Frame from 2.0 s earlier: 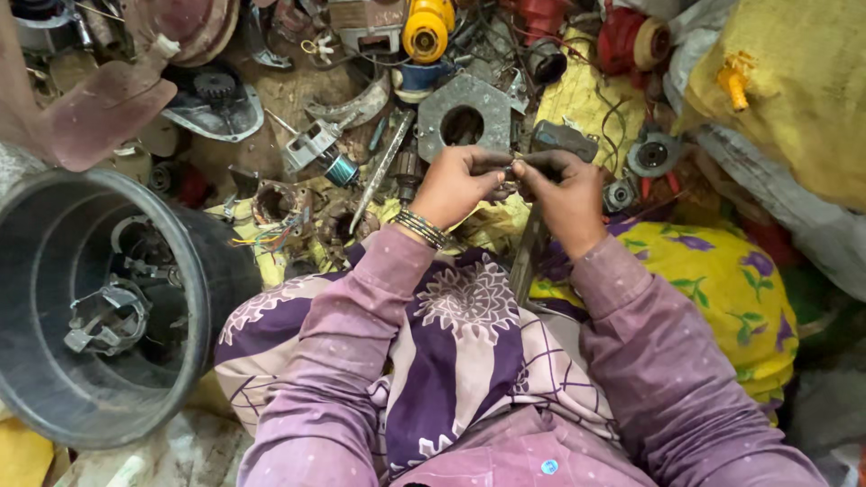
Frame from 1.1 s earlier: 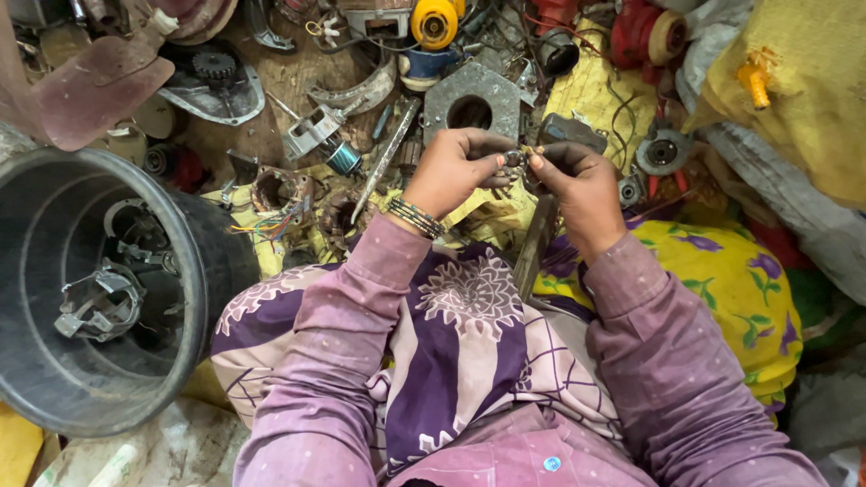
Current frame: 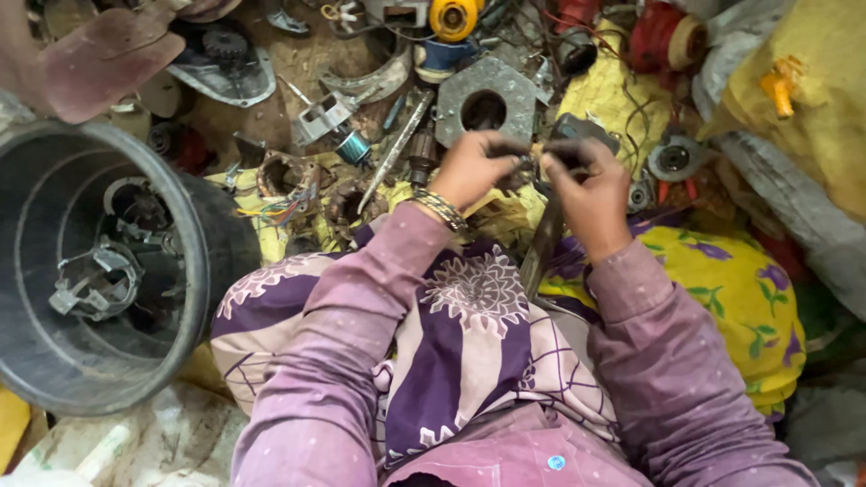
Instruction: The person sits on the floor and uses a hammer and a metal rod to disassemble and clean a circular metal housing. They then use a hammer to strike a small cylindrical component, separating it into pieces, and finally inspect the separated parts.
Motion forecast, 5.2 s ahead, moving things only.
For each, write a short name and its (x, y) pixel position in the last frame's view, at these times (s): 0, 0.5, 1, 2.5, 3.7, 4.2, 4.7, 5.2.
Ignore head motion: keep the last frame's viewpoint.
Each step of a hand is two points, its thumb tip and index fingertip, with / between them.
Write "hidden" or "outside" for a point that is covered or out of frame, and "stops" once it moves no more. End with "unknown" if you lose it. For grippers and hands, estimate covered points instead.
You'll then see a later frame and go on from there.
circular metal housing with bearing: (674, 158) (674, 158) (674, 158) (656, 114) (425, 123) (475, 112) (491, 113) (503, 140)
small dark metal component: (529, 162) (541, 164) (664, 10) hidden hidden hidden hidden hidden
left hand: (517, 160)/(527, 152) (525, 161)/(532, 152) outside (631, 79)/(658, 90) (439, 150)/(428, 98) (484, 138)/(472, 89) (495, 146)/(482, 111) (511, 171)/(491, 111)
right hand: (550, 159)/(551, 148) (560, 152)/(560, 144) (539, 153)/(541, 149) (504, 177)/(515, 162) (527, 174)/(532, 187) (530, 173)/(533, 184) (535, 172)/(538, 181) (541, 164)/(544, 173)

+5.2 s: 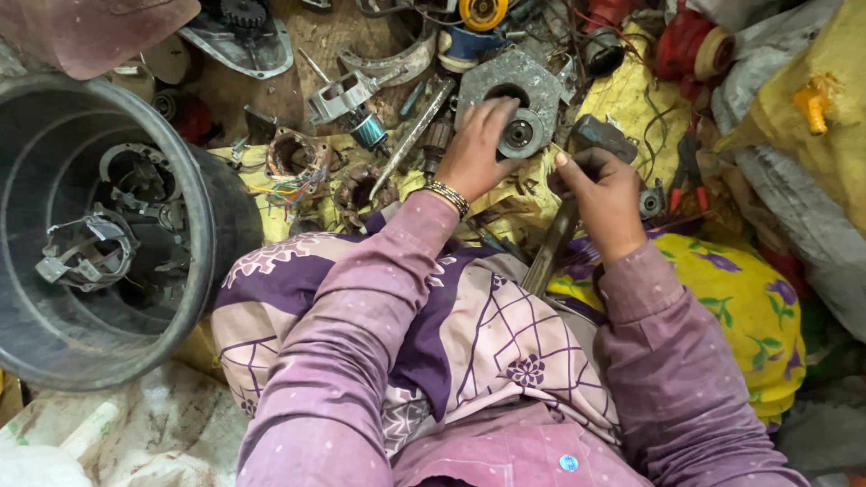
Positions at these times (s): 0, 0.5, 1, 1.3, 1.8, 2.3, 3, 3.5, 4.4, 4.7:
wooden-handled hammer: (567, 210) (567, 210) (610, 194) (646, 192) outside (606, 170) outside (795, 101) (699, 141) outside
circular metal housing with bearing: (520, 133) (513, 131) (516, 138) (529, 186) stops
left hand: (525, 165)/(512, 102) (527, 159)/(496, 107) (524, 144)/(489, 60) (389, 147)/(391, 137) (384, 143)/(387, 142) (378, 128)/(383, 126) (372, 122)/(382, 121) (384, 124)/(390, 123) (391, 127)/(397, 128) (390, 134)/(395, 131)
right hand: (559, 159)/(559, 169) (562, 163)/(569, 165) (618, 170)/(608, 179) (625, 191)/(623, 191) outside (599, 204)/(625, 158) (653, 148)/(691, 111) (763, 183)/(797, 138) (697, 193)/(706, 194) outside

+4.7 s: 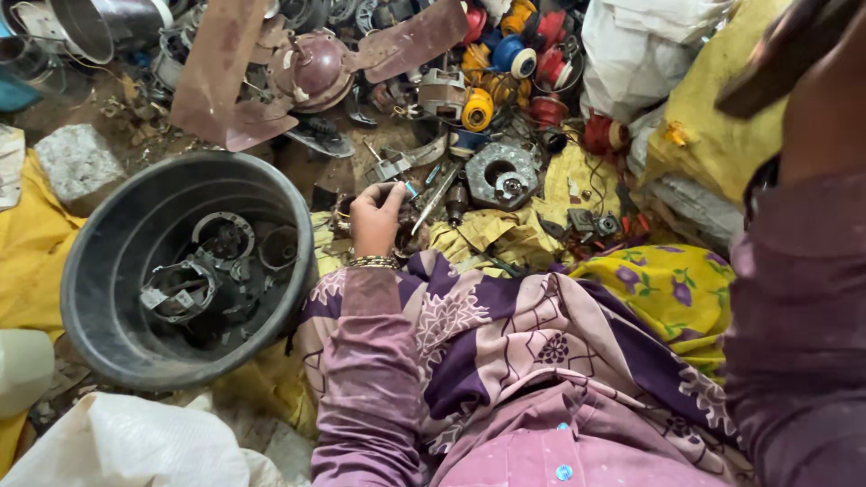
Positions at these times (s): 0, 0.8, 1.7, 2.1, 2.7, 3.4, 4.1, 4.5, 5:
wooden-handled hammer: (798, 47) (599, 178) (568, 208) stops
circular metal housing with bearing: (511, 185) (511, 185) (511, 185) (511, 185) (511, 185) (479, 202) (491, 216) (482, 216) (483, 203)
left hand: (400, 187)/(402, 189) (421, 207)/(417, 208) (530, 335)/(531, 339) (535, 329)/(535, 332) (499, 249)/(502, 224) (445, 187)/(454, 193) (492, 221)/(485, 218) (481, 211)/(479, 221) (491, 221)/(481, 212)
right hand: (735, 40)/(727, 60) (589, 218)/(599, 230) (544, 286)/(548, 289) (545, 286)/(549, 286) (534, 243)/(535, 220) (504, 224)/(484, 193) (519, 212)/(497, 228) (497, 231)/(494, 228) (508, 221)/(505, 214)

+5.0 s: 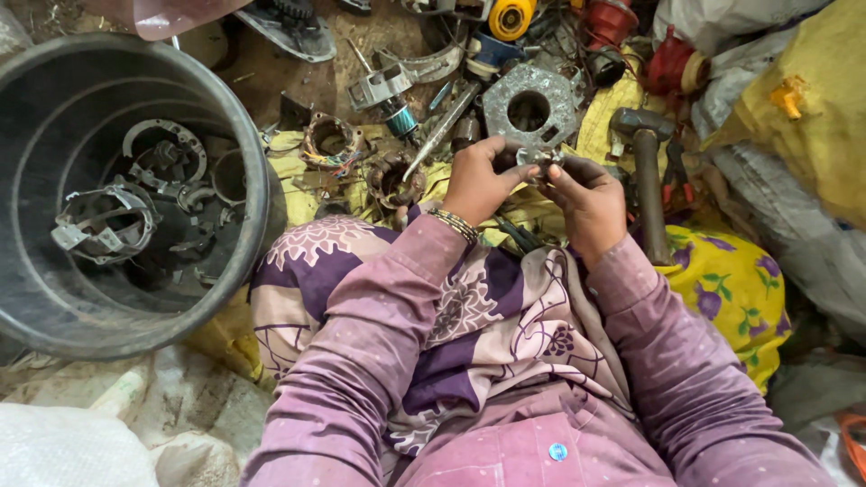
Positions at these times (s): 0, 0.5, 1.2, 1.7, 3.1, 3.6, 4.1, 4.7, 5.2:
circular metal housing with bearing: (539, 160) (539, 159) (542, 160) (544, 174) (512, 192) (514, 195) (513, 198) stops
left hand: (537, 169)/(526, 153) (535, 170)/(518, 156) (523, 172)/(526, 146) (539, 179)/(536, 160) (513, 140)/(508, 179) (520, 142)/(501, 182) (518, 143)/(503, 181) (508, 133)/(491, 176) (513, 137)/(497, 173)
right hand: (558, 171)/(557, 159) (554, 173)/(567, 155) (572, 169)/(570, 151) (579, 159)/(547, 171) (522, 190)/(529, 203) (521, 192)/(527, 210) (521, 197)/(530, 210) (526, 187)/(526, 203) (536, 184)/(501, 194)

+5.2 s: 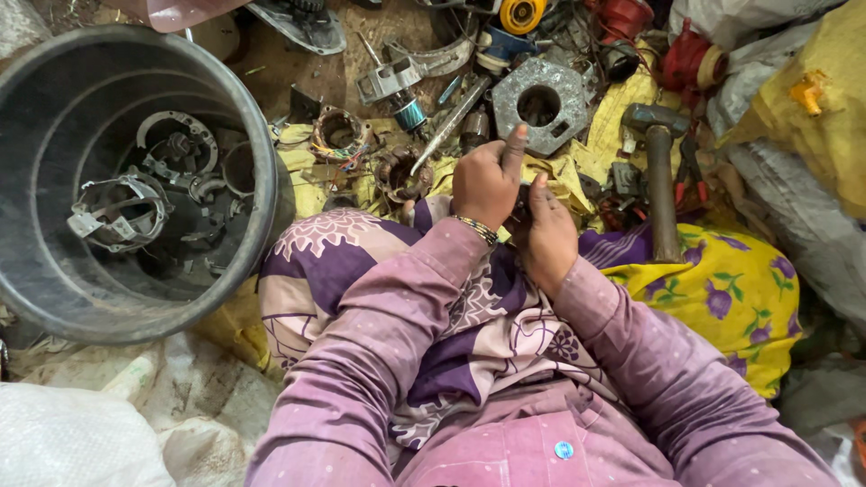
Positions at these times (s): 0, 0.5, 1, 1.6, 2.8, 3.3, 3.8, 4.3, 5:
wooden-handled hammer: (660, 173) (660, 173) (662, 180) (668, 162) (735, 164) (600, 179) (777, 132) (693, 152) (637, 165)
circular metal housing with bearing: (522, 200) (531, 201) (510, 152) (554, 136) stops
left hand: (525, 132)/(508, 169) (547, 159)/(527, 161) (534, 155)/(528, 147) (519, 136)/(507, 134) (504, 127)/(508, 134) (508, 131)/(512, 135) (510, 135)/(514, 141) stops
right hand: (548, 180)/(512, 191) (560, 177)/(519, 187) (660, 154)/(670, 153) (657, 149)/(641, 166) (691, 223)/(765, 153) (586, 199)/(610, 164) (699, 211)/(756, 162) (674, 203)/(704, 146) (629, 204)/(653, 153)

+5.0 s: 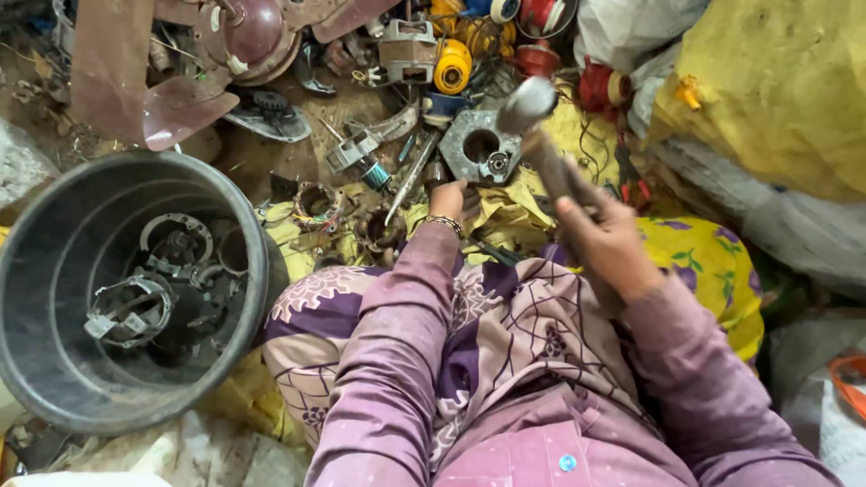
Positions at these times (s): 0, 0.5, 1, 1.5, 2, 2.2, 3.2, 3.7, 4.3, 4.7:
wooden-handled hammer: (552, 173) (528, 194) (669, 85) (552, 201) (579, 199) stops
circular metal housing with bearing: (497, 162) (497, 162) (497, 162) (497, 162) (482, 171) (469, 185) (472, 175) (489, 175) (477, 171) (475, 171)
left hand: (464, 179)/(471, 181) (464, 181)/(468, 180) (464, 185)/(469, 183) (461, 185)/(456, 180) (488, 174)/(479, 162) (472, 173)/(462, 181) (473, 190)/(467, 182) (497, 178)/(490, 172) (471, 163)/(465, 146) (471, 180)/(476, 169)
right hand: (561, 206)/(570, 162) (529, 208)/(537, 182) (651, 166)/(682, 97) (555, 211)/(555, 187) (564, 200)/(567, 204) (566, 200)/(569, 197) stops

